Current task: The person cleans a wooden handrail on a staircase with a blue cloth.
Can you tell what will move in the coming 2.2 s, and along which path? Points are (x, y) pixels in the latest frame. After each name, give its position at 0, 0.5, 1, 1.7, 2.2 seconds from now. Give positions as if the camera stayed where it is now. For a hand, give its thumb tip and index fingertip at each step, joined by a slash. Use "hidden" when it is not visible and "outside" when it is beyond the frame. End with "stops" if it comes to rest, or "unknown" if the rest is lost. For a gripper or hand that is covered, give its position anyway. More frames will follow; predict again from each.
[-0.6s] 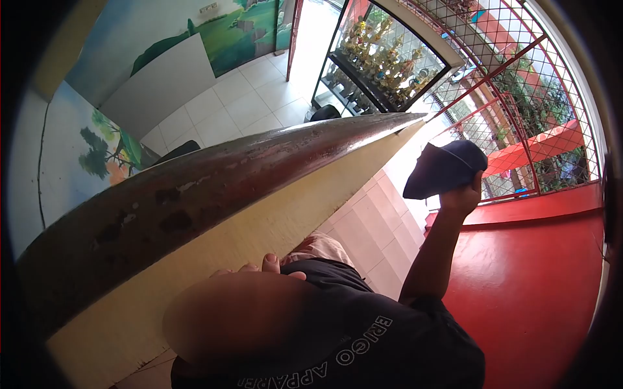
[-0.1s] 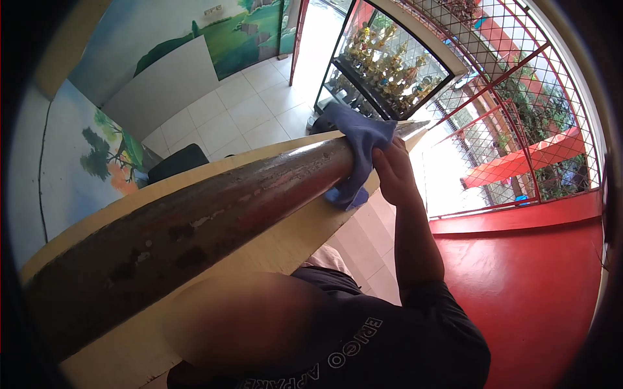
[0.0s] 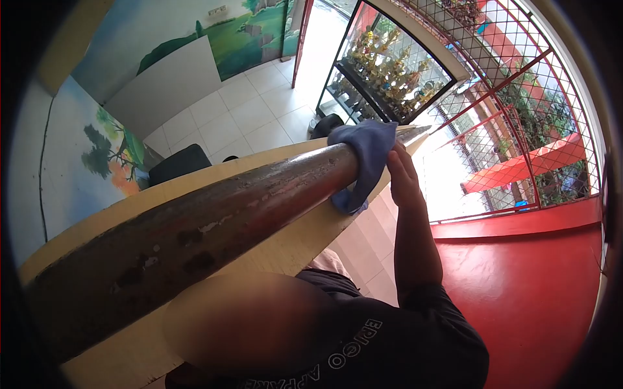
blue cloth: (368, 159) (434, 149) (489, 196) (465, 211) (374, 135)
left hand: (305, 293)/(278, 280) (305, 296)/(277, 285) (309, 299)/(279, 290) (311, 306)/(284, 297) (312, 308)/(282, 299)
right hand: (389, 152)/(367, 142) (500, 176)/(456, 144) (503, 204)/(529, 187) (486, 210)/(499, 195) (393, 130)/(390, 90)

